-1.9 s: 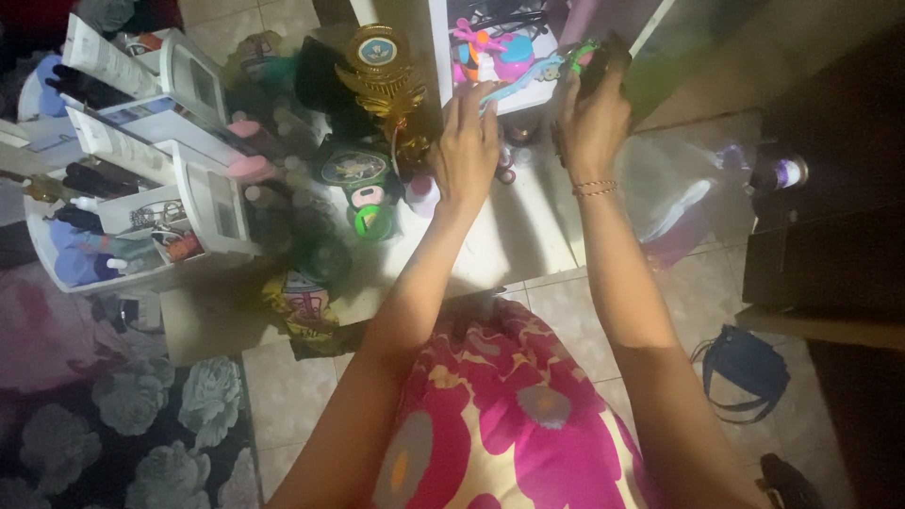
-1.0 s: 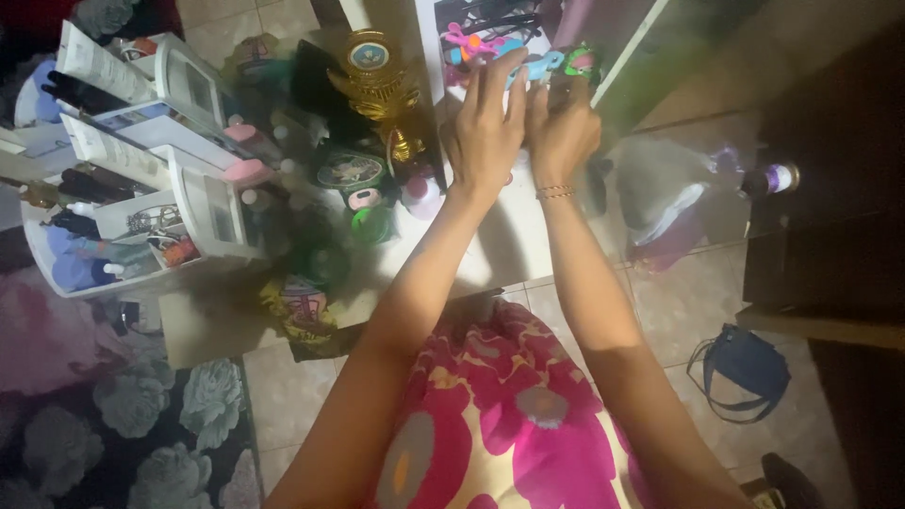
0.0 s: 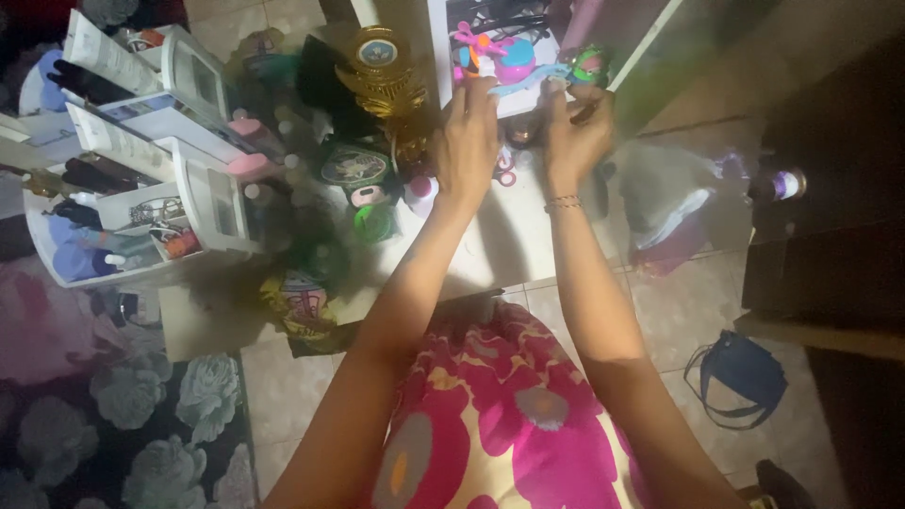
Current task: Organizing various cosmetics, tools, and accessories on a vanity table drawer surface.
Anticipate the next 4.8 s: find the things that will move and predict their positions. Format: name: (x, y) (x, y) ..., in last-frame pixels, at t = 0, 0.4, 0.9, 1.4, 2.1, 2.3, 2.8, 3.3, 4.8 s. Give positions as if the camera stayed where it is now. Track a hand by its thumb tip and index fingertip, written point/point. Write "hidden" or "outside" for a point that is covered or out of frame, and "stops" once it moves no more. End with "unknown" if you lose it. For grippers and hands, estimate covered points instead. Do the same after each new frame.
right hand: (556, 88)/(573, 93) (557, 93)/(568, 92) (570, 93)/(580, 94) (556, 106)/(569, 104) (549, 143)/(553, 141) (543, 148)/(548, 144) (542, 148)/(547, 143) (542, 138)/(547, 133) (546, 117)/(549, 112)

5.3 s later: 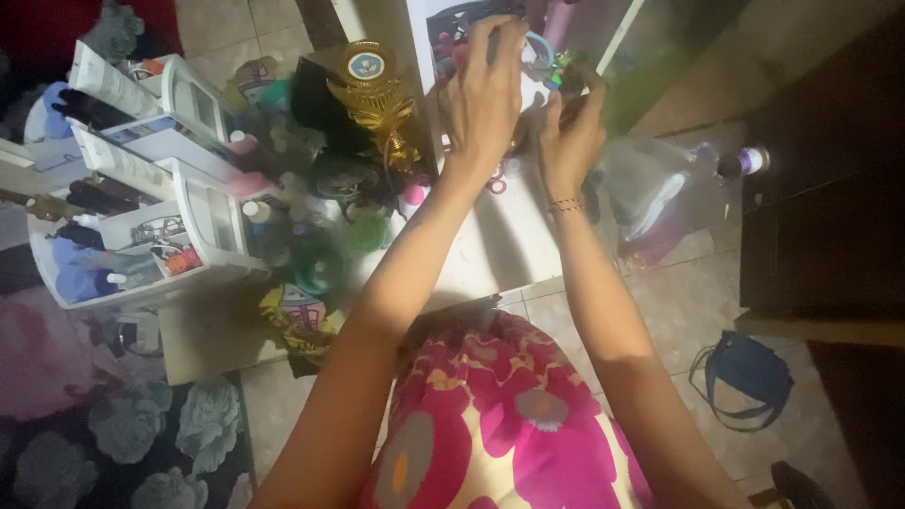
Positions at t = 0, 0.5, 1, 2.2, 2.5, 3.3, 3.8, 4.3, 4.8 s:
green charm keychain with light blue strap: (550, 65) (559, 72) (547, 137) (534, 190) (535, 179) (538, 110) (528, 69) (525, 70) (523, 75)
left hand: (515, 49)/(520, 27) (541, 46)/(556, 11) (487, 81)/(482, 52) (512, 193)/(521, 194) (512, 186)/(514, 197) (527, 120)/(522, 114) (509, 77)/(503, 59) (508, 81)/(502, 59) (504, 83)/(498, 60)
right hand: (556, 92)/(579, 66) (553, 112)/(559, 99) (567, 171)/(557, 159) (549, 202)/(540, 184) (545, 187)/(540, 169) (556, 114)/(562, 107) (554, 58)/(544, 50) (550, 57)/(554, 46) (548, 68)/(547, 45)

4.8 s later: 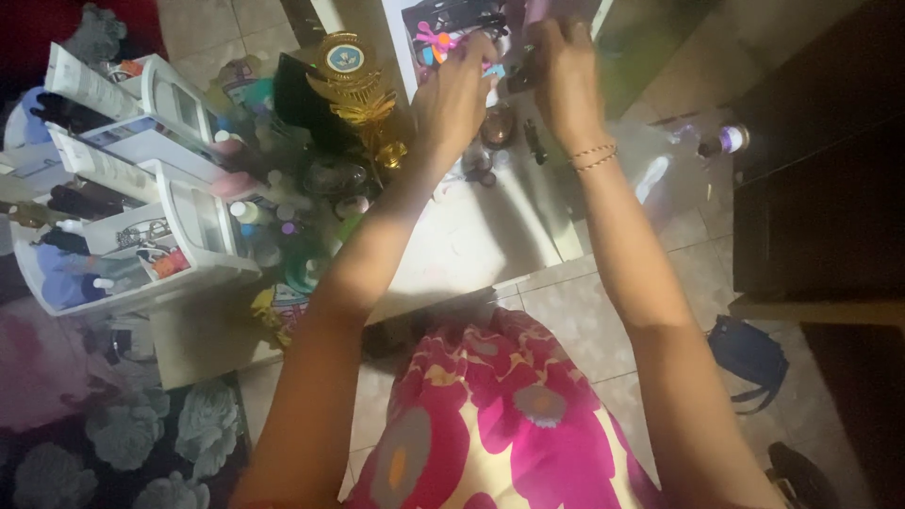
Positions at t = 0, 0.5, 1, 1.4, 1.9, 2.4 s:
left hand: (494, 78)/(487, 55) (481, 90)/(479, 61) (462, 97)/(474, 70) (466, 97)/(471, 76) (457, 105)/(466, 84) (453, 109)/(461, 77)
right hand: (539, 61)/(536, 38) (516, 61)/(509, 44) (532, 66)/(522, 42) (517, 88)/(531, 85) stops

